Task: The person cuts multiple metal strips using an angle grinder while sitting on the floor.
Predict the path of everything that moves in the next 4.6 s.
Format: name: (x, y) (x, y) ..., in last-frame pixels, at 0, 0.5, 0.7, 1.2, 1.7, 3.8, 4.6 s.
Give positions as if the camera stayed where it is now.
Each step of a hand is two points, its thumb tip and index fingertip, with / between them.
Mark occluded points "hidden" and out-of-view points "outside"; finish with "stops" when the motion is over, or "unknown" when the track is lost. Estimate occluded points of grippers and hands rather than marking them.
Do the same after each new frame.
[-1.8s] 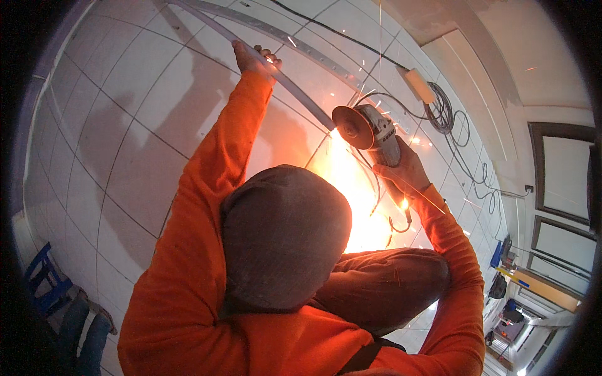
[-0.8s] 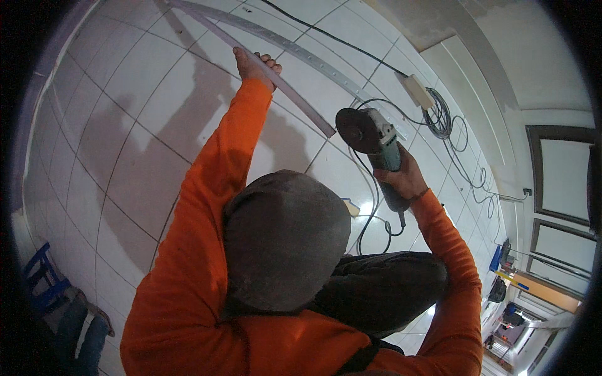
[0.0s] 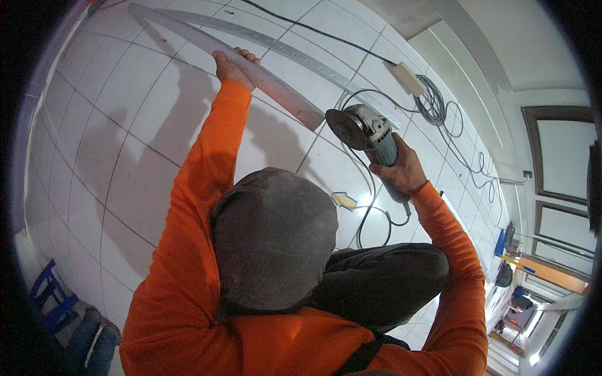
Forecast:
corded angle grinder: (378, 144) (377, 144) (377, 144) (375, 141) (373, 138) (424, 119) (400, 131)
long perforated metal strip: (237, 59) (237, 61) (238, 61) (238, 62) (241, 62) (186, 15) (199, 72)
left hand: (213, 54)/(238, 50) (211, 55)/(238, 51) (213, 54)/(238, 52) (216, 55)/(241, 54) (217, 56)/(243, 54) (197, 19)/(203, 32) (187, 66)/(205, 65)
right hand: (371, 169)/(380, 140) (371, 167)/(380, 140) (371, 166)/(379, 139) (368, 163)/(377, 138) (368, 159)/(375, 134) (411, 137)/(418, 120) (394, 153)/(399, 130)

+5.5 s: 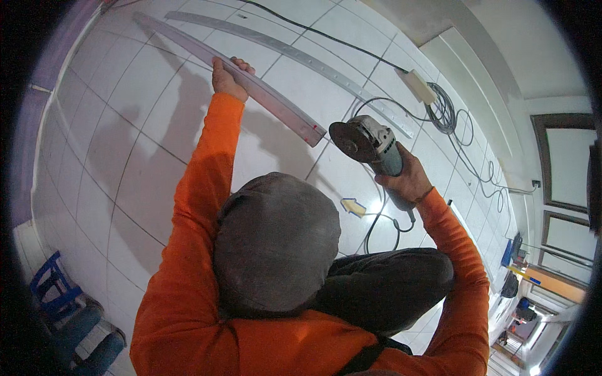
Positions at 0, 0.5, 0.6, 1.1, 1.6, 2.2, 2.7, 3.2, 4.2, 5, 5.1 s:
left hand: (211, 59)/(233, 61) (212, 60)/(232, 61) (212, 60)/(233, 61) (213, 61)/(235, 62) (213, 58)/(235, 58) (214, 61)/(234, 60) (217, 62)/(238, 63) (215, 63)/(238, 62) (218, 64)/(240, 64) (224, 62)/(244, 60) (224, 61)/(243, 60)

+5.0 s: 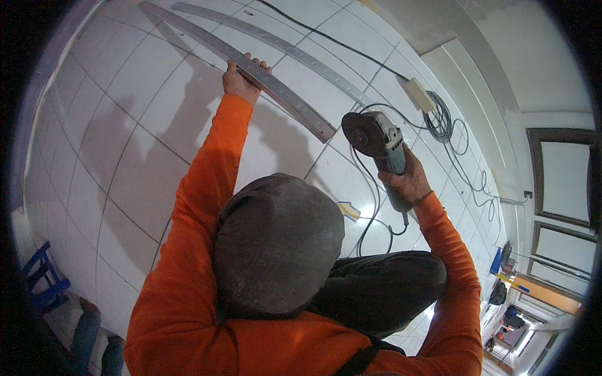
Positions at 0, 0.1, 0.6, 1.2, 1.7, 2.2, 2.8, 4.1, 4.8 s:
corded angle grinder: (388, 154) (389, 156) (381, 160) (379, 160) (378, 160) (378, 157) (375, 155) (384, 158) (382, 160)
left hand: (229, 58)/(249, 56) (229, 57)/(248, 57) (223, 57)/(242, 58) (225, 55)/(241, 57) (226, 55)/(243, 59) (227, 58)/(245, 60) (227, 60)/(244, 60) (214, 59)/(239, 60) (214, 58)/(241, 58)

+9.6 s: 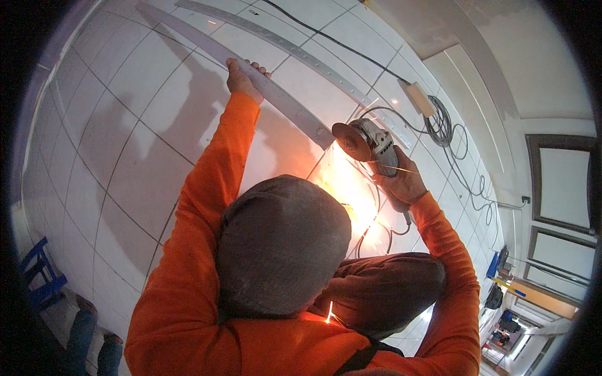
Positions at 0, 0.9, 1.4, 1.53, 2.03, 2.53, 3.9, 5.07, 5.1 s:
corded angle grinder: (383, 156) (379, 155) (412, 154) (437, 161) (459, 184) (460, 180) (394, 165) stops
long perforated metal strip: (247, 71) (246, 73) (223, 80) (215, 82) (206, 85) stops
long perforated metal strip: (302, 55) (302, 55) (302, 55) (302, 55) (325, 67) (234, 67) (278, 65) stops
left hand: (226, 62)/(248, 63) (227, 62)/(246, 63) (217, 75)/(222, 86) (214, 87)/(203, 95) (331, 88)/(349, 81) (251, 71)/(238, 61) (262, 54)/(277, 59) stops
right hand: (374, 177)/(380, 152) (372, 176)/(379, 151) (400, 170)/(410, 148) (424, 172)/(432, 159) (450, 190)/(454, 185) (453, 188)/(454, 186) (384, 186)/(391, 162) stops

